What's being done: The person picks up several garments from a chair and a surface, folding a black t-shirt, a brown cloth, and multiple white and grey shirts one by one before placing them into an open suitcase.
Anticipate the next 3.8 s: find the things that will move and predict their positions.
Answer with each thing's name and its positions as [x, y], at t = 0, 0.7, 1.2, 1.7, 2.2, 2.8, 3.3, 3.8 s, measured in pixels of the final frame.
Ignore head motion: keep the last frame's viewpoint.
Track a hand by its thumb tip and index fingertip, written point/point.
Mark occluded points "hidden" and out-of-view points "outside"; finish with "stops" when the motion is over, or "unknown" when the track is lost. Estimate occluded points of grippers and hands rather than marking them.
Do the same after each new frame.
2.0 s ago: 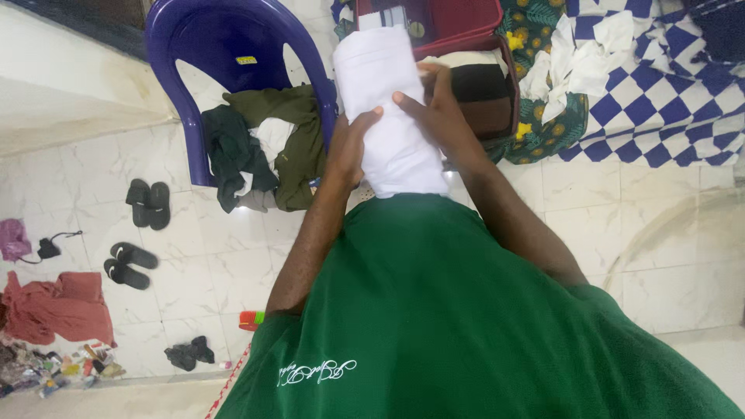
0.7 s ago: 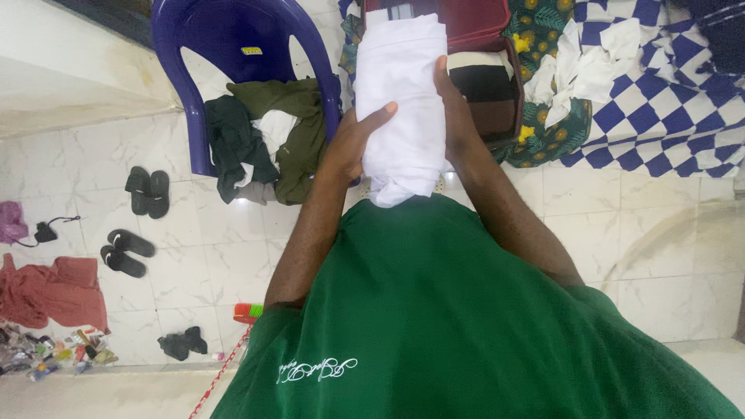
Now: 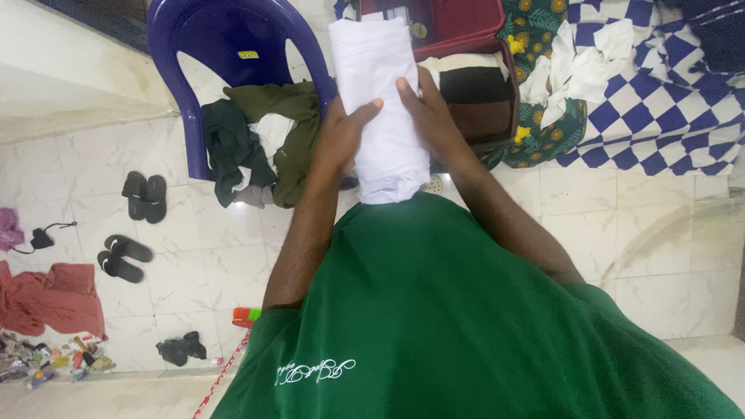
bright white shirt: [380, 107] [396, 104] [408, 103] [394, 104] [426, 74] [384, 118] [409, 157] [427, 118]
left hand: [379, 104]/[378, 87] [413, 110]/[391, 66] [404, 103]/[382, 79] [390, 115]/[378, 83] [370, 94]/[330, 58] [363, 142]/[357, 128] [387, 161]/[382, 156] [408, 122]/[398, 118]
right hand: [402, 83]/[403, 64] [432, 80]/[400, 73] [453, 68]/[411, 63] [429, 81]/[450, 39] [449, 52]/[454, 26] [404, 105]/[395, 96] [428, 150]/[429, 141] [442, 113]/[442, 110]

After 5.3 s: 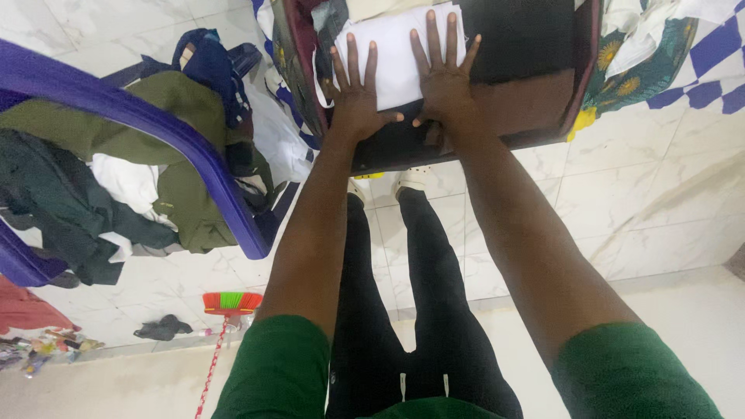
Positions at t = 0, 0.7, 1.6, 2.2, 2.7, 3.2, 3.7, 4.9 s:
off-white shirt: [128, 184] [128, 184] [132, 189] [103, 260] outside outside outside outside
left hand: [406, 122]/[371, 46] [348, 221]/[340, 201] [160, 177]/[150, 168] [176, 254]/[161, 246] outside outside outside outside
right hand: [412, 124]/[418, 31] [417, 141]/[413, 99] [391, 262]/[392, 242] [365, 264]/[370, 242] [258, 392]/[251, 355] outside outside outside

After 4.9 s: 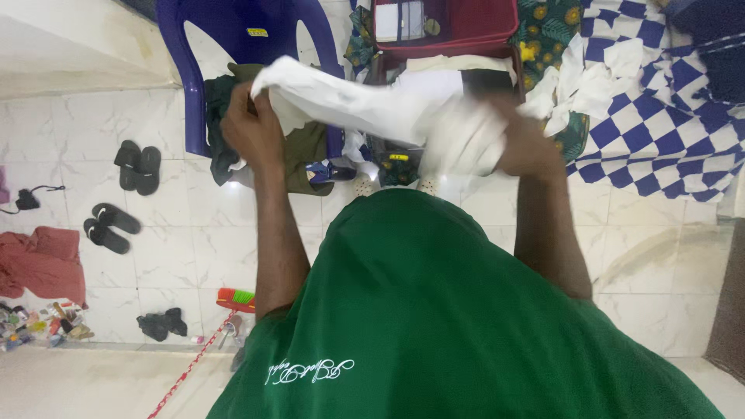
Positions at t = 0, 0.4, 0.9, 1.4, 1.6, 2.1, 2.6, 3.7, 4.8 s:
off-white shirt: [390, 112] [379, 118] [446, 119] [446, 133] [439, 126] [407, 135] [421, 132] [464, 169] [433, 143]
left hand: [266, 92]/[264, 85] [378, 105]/[392, 94] [408, 146]/[404, 114] [329, 136]/[335, 135] [325, 98]/[338, 99] [417, 117]/[421, 100] [410, 121]/[423, 100] [453, 117]/[460, 116] [408, 148]/[420, 120]
right hand: [451, 159]/[430, 116] [396, 130]/[391, 49] [468, 62]/[468, 62] [567, 101]/[577, 101] [564, 86]/[555, 95] [430, 132]/[417, 106] [436, 116]/[437, 86] [512, 243]/[512, 202] [477, 157]/[449, 130]

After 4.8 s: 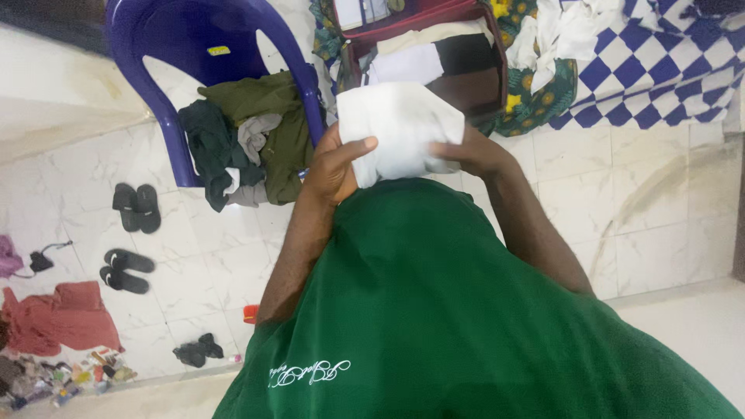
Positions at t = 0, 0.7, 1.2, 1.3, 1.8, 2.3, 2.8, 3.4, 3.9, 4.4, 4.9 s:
off-white shirt: [398, 130] [390, 120] [376, 133] [368, 126] [391, 103] [377, 99] [379, 111] [375, 135] [408, 159] [448, 97] [448, 62]
left hand: [370, 141]/[380, 110] [394, 173]/[392, 91] [372, 134]/[368, 105] [365, 115]/[357, 96] [345, 83]/[365, 79] [334, 94]/[355, 79] [359, 116]/[354, 101] [365, 139]/[360, 118] [393, 152]/[388, 144] [433, 84]/[424, 72] [415, 124]/[401, 114]
right hand: [444, 137]/[415, 113] [417, 93]/[392, 96] [437, 60]/[421, 58] [439, 62]/[425, 72] [410, 70]/[388, 87] [421, 72]/[387, 81] [401, 109]/[388, 89] [394, 116]/[393, 88] [431, 148]/[440, 135] [471, 84]/[487, 71] [467, 119]/[473, 86]

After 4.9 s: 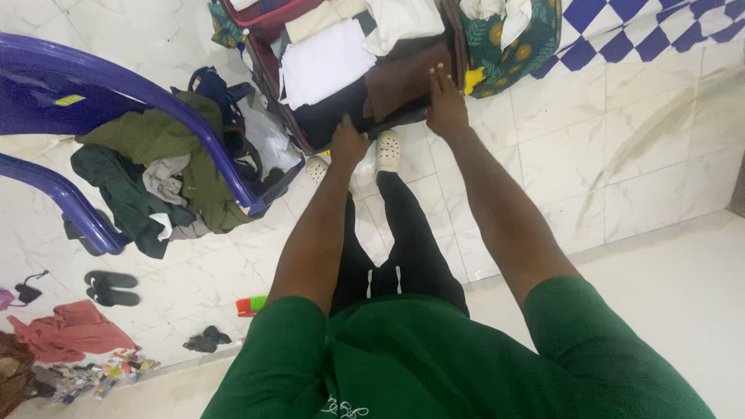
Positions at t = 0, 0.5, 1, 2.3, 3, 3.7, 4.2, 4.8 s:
grey shirt with striped trim: [165, 178] [165, 178] [165, 178] [123, 184] [182, 283] outside [156, 380] outside
left hand: [365, 129]/[346, 116] [361, 176]/[353, 169] [321, 229]/[315, 228] [173, 169]/[174, 172] [195, 256]/[192, 248] [108, 353]/[50, 346] [80, 331]/[97, 321] outside
right hand: [431, 111]/[435, 69] [393, 92]/[391, 58] [362, 98]/[367, 71] [334, 211]/[335, 201] [252, 254]/[224, 222] [69, 374]/[94, 352] [272, 205]/[279, 189] [212, 369]/[177, 360]

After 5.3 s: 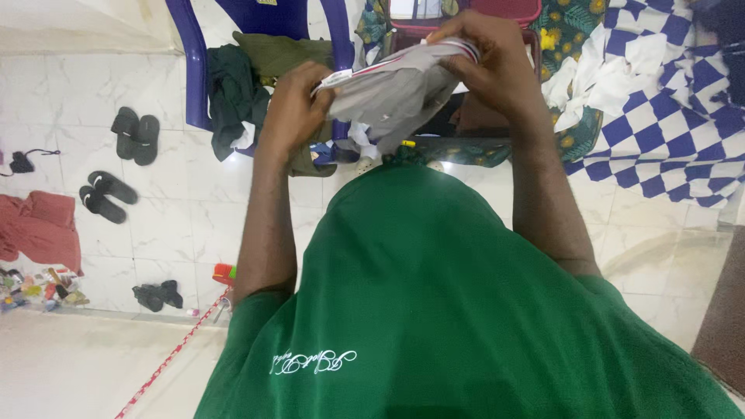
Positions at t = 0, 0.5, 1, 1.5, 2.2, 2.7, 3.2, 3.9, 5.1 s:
grey shirt with striped trim: [393, 91] [396, 81] [413, 124] [370, 115] [390, 100] [406, 111] [413, 123] [430, 126] [440, 93]
left hand: [332, 85]/[331, 78] [335, 72]/[339, 77] [340, 95]/[346, 88] [374, 66]/[369, 82] [315, 59]/[317, 61] [316, 94]/[310, 86] [327, 101]/[313, 91] [321, 124]/[311, 116] [439, 86]/[451, 60]
right hand: [441, 59]/[436, 42] [468, 32]/[469, 26] [500, 32]/[505, 28] [382, 135]/[378, 104] [474, 64]/[469, 66] [505, 111]/[510, 93] [514, 117]/[524, 104] [551, 116]/[560, 109] [443, 93]/[445, 40]

